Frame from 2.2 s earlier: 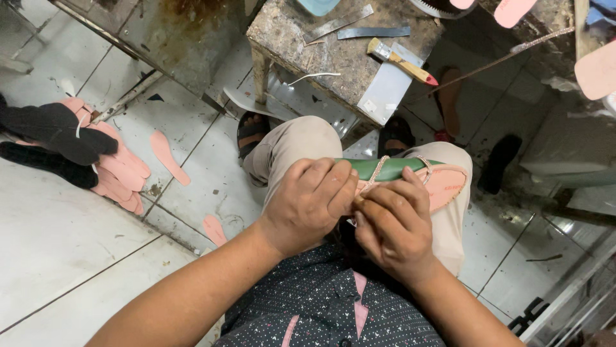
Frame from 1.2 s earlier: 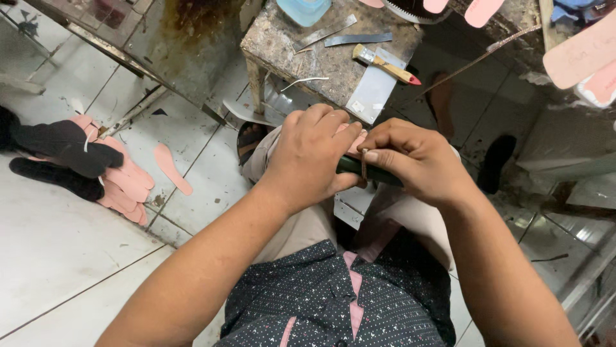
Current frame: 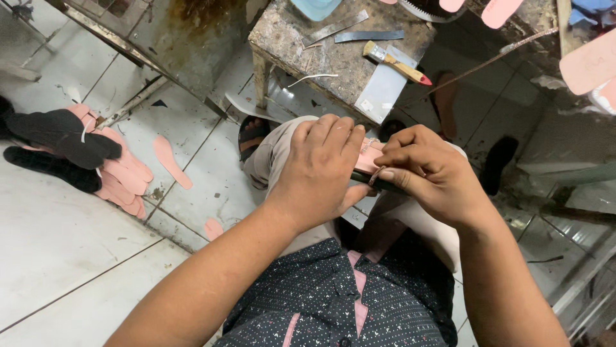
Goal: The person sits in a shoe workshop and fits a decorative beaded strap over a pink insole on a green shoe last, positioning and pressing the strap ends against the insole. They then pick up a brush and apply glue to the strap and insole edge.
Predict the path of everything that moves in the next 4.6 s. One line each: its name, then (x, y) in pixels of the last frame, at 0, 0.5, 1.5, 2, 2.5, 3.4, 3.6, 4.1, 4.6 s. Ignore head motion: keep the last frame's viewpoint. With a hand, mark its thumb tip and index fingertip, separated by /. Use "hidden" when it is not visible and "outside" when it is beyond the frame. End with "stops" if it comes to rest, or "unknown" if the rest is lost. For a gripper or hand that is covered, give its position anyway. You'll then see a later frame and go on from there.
green shoe last with pink insole: (369, 166) (367, 162) (373, 166) (383, 178) (383, 176) (384, 179) (385, 178) (376, 191) (377, 153)
beaded strap: (375, 173) (371, 168) (368, 164) (369, 182) (376, 174) (381, 169) (382, 168) (387, 184) (352, 156)
left hand: (363, 192)/(359, 127) (363, 186)/(359, 125) (372, 192)/(362, 131) (368, 205)/(368, 164) (371, 207)/(367, 178) (365, 210)/(361, 194) (364, 209)/(361, 173) (349, 231)/(362, 174) (362, 208)/(355, 112)
right hand: (385, 176)/(381, 164) (377, 162)/(371, 157) (371, 169)/(371, 163) (366, 196)/(381, 159) (369, 200)/(376, 183) (367, 207)/(379, 179) (369, 207)/(382, 178) (389, 220)/(442, 168) (398, 191)/(421, 164)

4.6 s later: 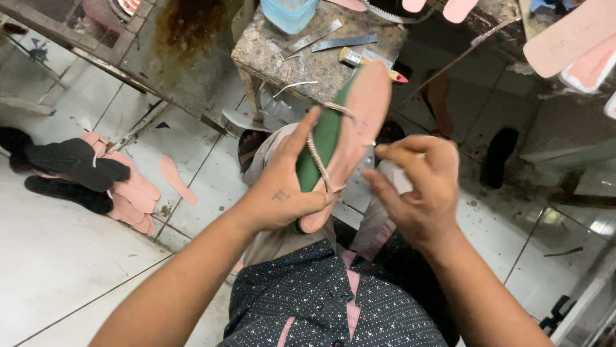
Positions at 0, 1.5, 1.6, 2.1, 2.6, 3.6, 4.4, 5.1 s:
green shoe last with pink insole: (339, 145) (292, 133) (292, 132) (289, 138) (307, 162) (265, 172) (287, 193) (288, 191)
beaded strap: (316, 149) (280, 155) (280, 154) (268, 152) (331, 167) (250, 151) (288, 170) (291, 164)
left hand: (330, 199)/(315, 108) (295, 188)/(256, 129) (295, 184)/(259, 126) (287, 174)/(254, 123) (264, 193)/(268, 111) (226, 129)/(224, 109) (289, 167)/(277, 109) (274, 168)/(273, 114)
right hand: (364, 180)/(380, 151) (309, 181)/(312, 192) (310, 181)/(314, 192) (299, 184)/(309, 179) (339, 226)/(313, 188) (303, 240)/(300, 172) (299, 176)/(310, 126) (319, 170)/(310, 154)

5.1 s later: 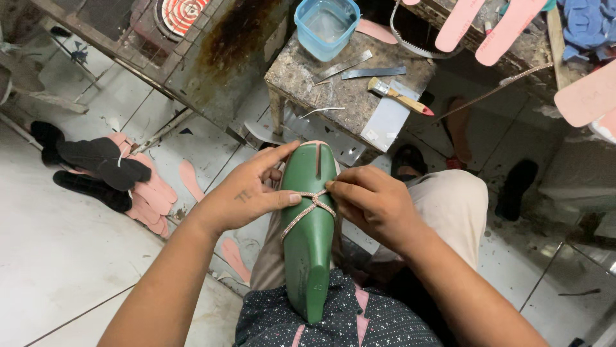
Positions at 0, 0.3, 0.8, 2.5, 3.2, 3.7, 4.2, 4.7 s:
green shoe last with pink insole: (310, 227) (310, 227) (310, 226) (300, 208) (298, 214) stops
beaded strap: (315, 199) (317, 198) (319, 194) (299, 171) (296, 161) stops
beaded strap: hidden hidden hidden outside (339, 183) (303, 165) (289, 174) (291, 160)
left hand: (297, 201)/(300, 145) (310, 198)/(303, 156) (300, 216)/(303, 163) outside (325, 216)/(317, 202) (309, 194)/(315, 191) (291, 208)/(308, 195) (294, 177)/(305, 163)
right hand: (341, 204)/(333, 188) (338, 203)/(332, 187) (335, 212)/(333, 193) (321, 181)/(319, 151) (346, 185)/(339, 159) (322, 221)/(320, 192) (336, 204)/(316, 187) (314, 207)/(307, 175)

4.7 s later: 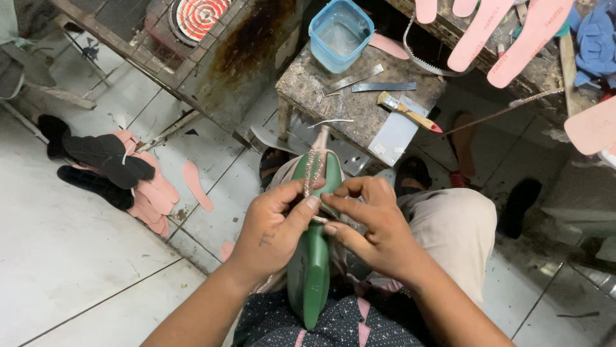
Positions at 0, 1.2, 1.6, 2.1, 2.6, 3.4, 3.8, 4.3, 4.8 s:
green shoe last with pink insole: (314, 236) (314, 236) (314, 236) (314, 225) (322, 223) (321, 301) (328, 306) stops
beaded strap: (321, 218) (321, 218) (321, 218) (312, 197) (319, 240) (338, 274) (349, 272) stops
beaded strap: (312, 183) (316, 198) (315, 194) (317, 193) (327, 206) (385, 346) outside outside (277, 293)
left hand: (314, 201)/(325, 186) (281, 171)/(284, 174) (278, 179)/(281, 187) (272, 183)/(279, 187) (273, 181)/(284, 184) (270, 320)/(272, 316) (279, 319)/(281, 313) stops
right hand: (332, 231)/(327, 199) (361, 177)/(354, 173) (360, 175)/(351, 171) (359, 177)/(346, 178) (378, 172)/(363, 172) outside/(381, 339) outside outside outside/(374, 346)

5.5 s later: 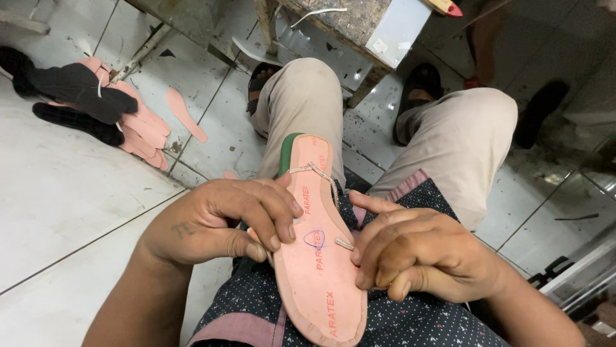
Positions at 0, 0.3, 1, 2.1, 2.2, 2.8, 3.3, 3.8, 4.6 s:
green shoe last with pink insole: (315, 238) (316, 238) (318, 237) (323, 237) (328, 226) (362, 200) (365, 187) (365, 185) (359, 192)
beaded strap: (327, 202) (329, 203) (330, 198) (329, 184) (334, 185) (334, 155) (335, 147) (334, 144) (330, 150)
beaded strap: (252, 233) (375, 286) (258, 231) (365, 277) (368, 256) (355, 243) (363, 225) (366, 226) (361, 235)
left hand: (257, 261)/(264, 251) (260, 261)/(266, 252) (266, 256)/(267, 247) (274, 250)/(273, 244) (280, 234)/(281, 225) (344, 250)/(349, 233) (360, 228)/(357, 212) (361, 220)/(361, 209) (364, 225)/(365, 210)
right hand: (397, 294)/(393, 288) (405, 294)/(396, 287) (363, 288)/(356, 273) (352, 267)/(353, 241) (406, 305)/(385, 239) (414, 266)/(423, 238) (428, 243)/(428, 218) (426, 242)/(425, 221) (413, 256)/(417, 227)

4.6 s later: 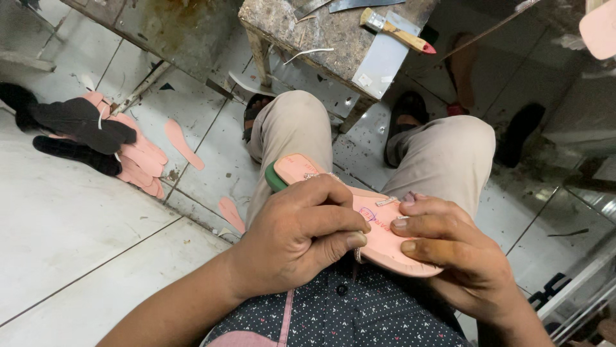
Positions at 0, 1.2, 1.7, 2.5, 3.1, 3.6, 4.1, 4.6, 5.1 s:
green shoe last with pink insole: (354, 214) (304, 145) (295, 165) (293, 164) (295, 165) (319, 162) (342, 170) (323, 163) (279, 161)
beaded strap: (327, 177) (311, 132) (294, 136) (291, 140) (306, 159) (330, 183) (334, 177) (338, 173) (286, 126)
beaded strap: (358, 253) (313, 111) (289, 124) (289, 124) (318, 128) (336, 163) (357, 132) (328, 110) (338, 65)
left hand: (361, 244)/(360, 230) (261, 103)/(287, 105) (285, 152)/(266, 140) (276, 103)/(283, 91) (280, 173)/(304, 74) (350, 190)/(303, 107) (363, 188)/(346, 119) (354, 188)/(344, 121) (192, 112)/(293, 85)
right hand: (406, 271)/(408, 244) (315, 77)/(316, 54) (319, 94)/(321, 84) (307, 188)/(319, 142) (324, 228)/(310, 157) (350, 189)/(352, 154) (373, 197)/(365, 169) (393, 177)/(395, 145) (341, 293)/(321, 195)

